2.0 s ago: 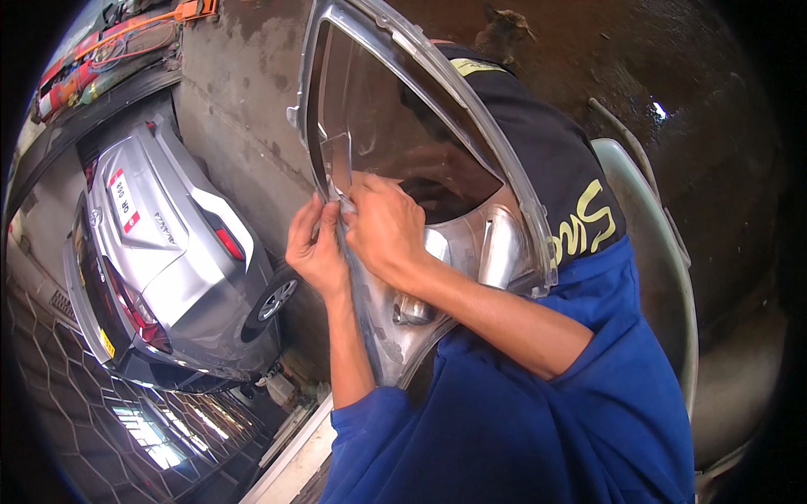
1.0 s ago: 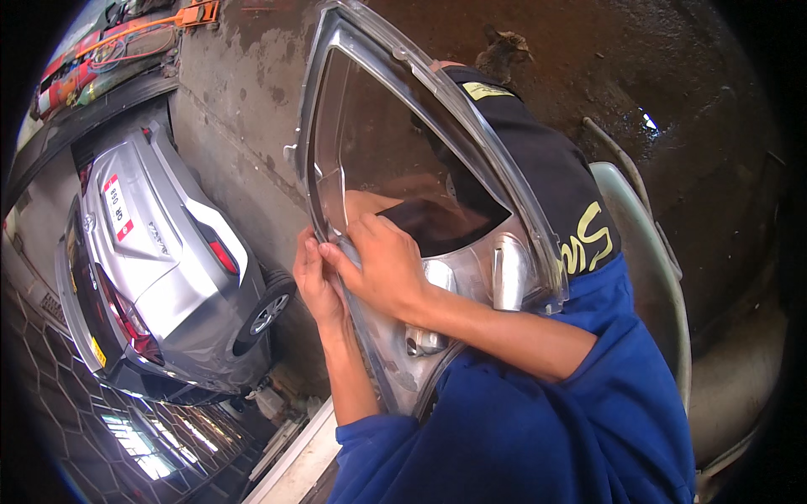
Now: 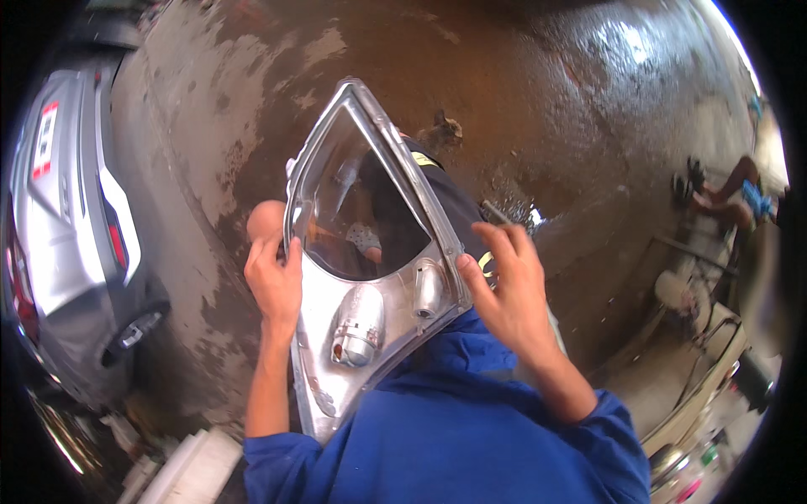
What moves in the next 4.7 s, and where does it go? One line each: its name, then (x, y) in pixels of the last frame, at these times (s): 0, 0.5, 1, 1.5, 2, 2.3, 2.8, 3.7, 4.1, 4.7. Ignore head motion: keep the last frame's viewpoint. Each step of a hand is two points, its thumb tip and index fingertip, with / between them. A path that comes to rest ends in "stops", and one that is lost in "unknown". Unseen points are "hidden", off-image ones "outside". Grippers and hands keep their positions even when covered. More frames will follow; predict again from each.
chrome headlight housing with clear lens: (368, 267) (369, 267) (366, 268) (368, 270) (363, 266) (358, 267) (341, 260) (337, 243) (336, 242) (324, 240)
left hand: (294, 241)/(286, 230) (295, 244)/(289, 233) (296, 244)/(290, 233) (289, 237)/(283, 225) (284, 236)/(277, 223) (284, 239)/(277, 227) (272, 249)/(262, 241) (248, 267)/(247, 260) (242, 271)/(240, 265) (247, 272)/(236, 263)
right hand: (465, 257)/(471, 243) (469, 260)/(473, 265) (473, 258)/(478, 259) (480, 257)/(484, 258) (475, 243)/(476, 231) (427, 204)/(434, 178) (408, 195)/(416, 171) (413, 196)/(412, 157) (414, 197)/(408, 153) (392, 184)/(395, 141)

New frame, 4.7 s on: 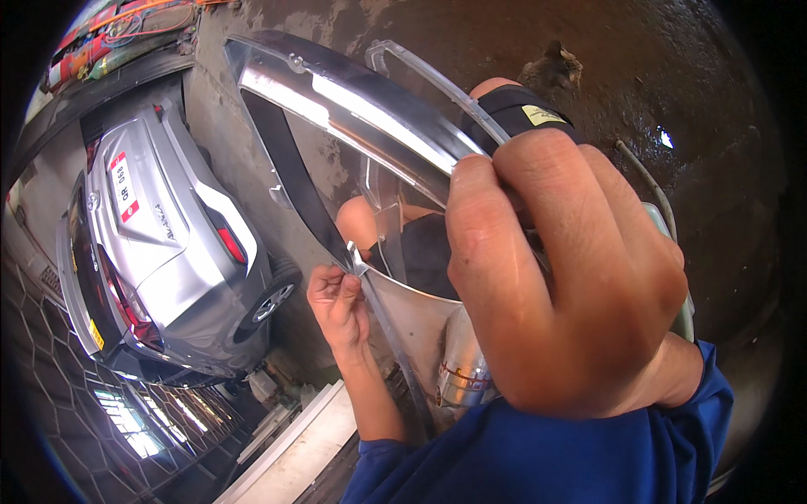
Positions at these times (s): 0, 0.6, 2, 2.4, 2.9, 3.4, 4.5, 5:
chrome headlight housing with clear lens: (422, 258) (431, 262) (463, 267) (456, 261) (471, 268) (485, 273) (492, 269) (499, 269)
left hand: (350, 279)/(338, 270) (363, 273)/(350, 267) (395, 257)/(379, 248) (389, 251)/(373, 242) (397, 246)/(382, 236) (394, 240)/(379, 229) (408, 233)/(394, 221) (405, 226)/(390, 215)
right hand: (493, 212)/(477, 153) (507, 224)/(485, 170) (549, 196)/(544, 156) (549, 190)/(546, 144) (546, 186)/(544, 140) (610, 266)/(600, 218) (606, 260)/(609, 228) (623, 227)/(627, 208)

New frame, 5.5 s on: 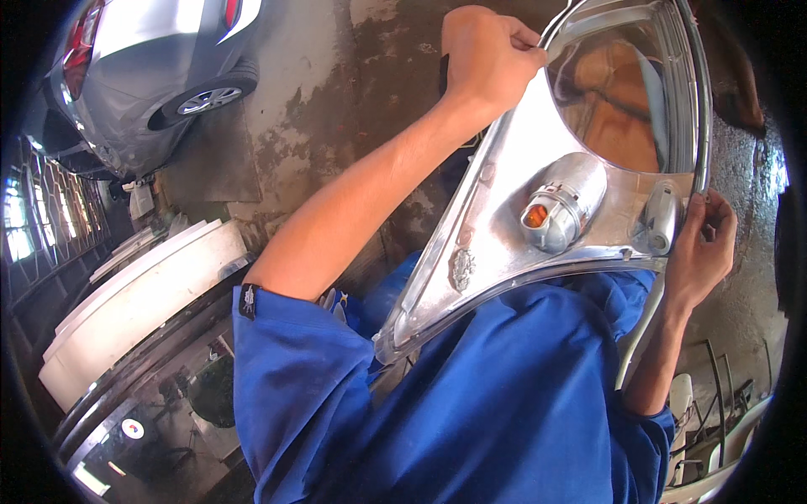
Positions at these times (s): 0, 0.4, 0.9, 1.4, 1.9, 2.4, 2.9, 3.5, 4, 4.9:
left hand: (538, 50)/(527, 42) (556, 51)/(543, 46) (553, 62)/(547, 52) (547, 67)/(534, 52) (542, 72)/(528, 57) (528, 64)/(519, 60) (522, 63)/(513, 57) (520, 65)/(515, 60) (519, 63)/(515, 63) (516, 63)/(508, 65)
right hand: (699, 194)/(707, 191) (702, 198)/(708, 195) (693, 205)/(698, 205) (692, 202)/(694, 206) (693, 200)/(691, 210) (689, 198)/(689, 206) (687, 200)/(688, 206) (673, 219)/(689, 204) stops

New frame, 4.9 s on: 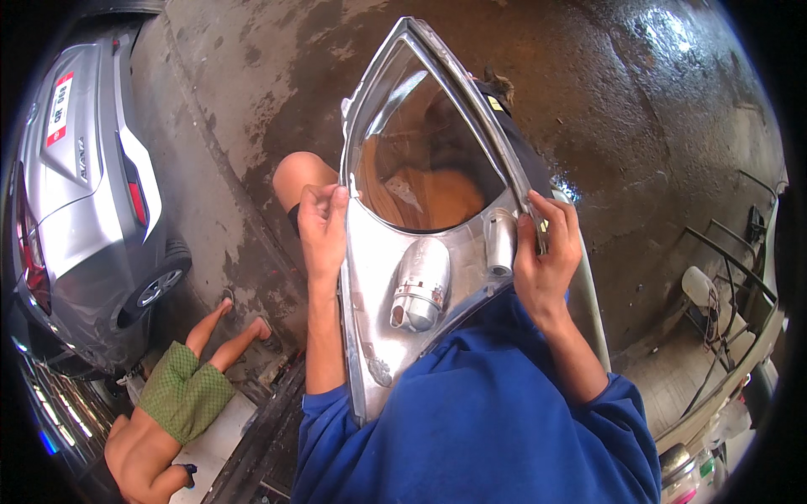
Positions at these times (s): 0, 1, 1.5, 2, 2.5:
chrome headlight housing with clear lens: (421, 227) (434, 207) (432, 217) stops
left hand: (341, 189)/(338, 192) (365, 201)/(351, 196) (373, 203)/(359, 201) (375, 204)/(361, 207) (373, 208)/(358, 208)
right hand: (529, 219)/(533, 194) (372, 181)/(372, 176) (368, 177)/(374, 181) (370, 176)/(374, 181) (384, 191)/(381, 185)

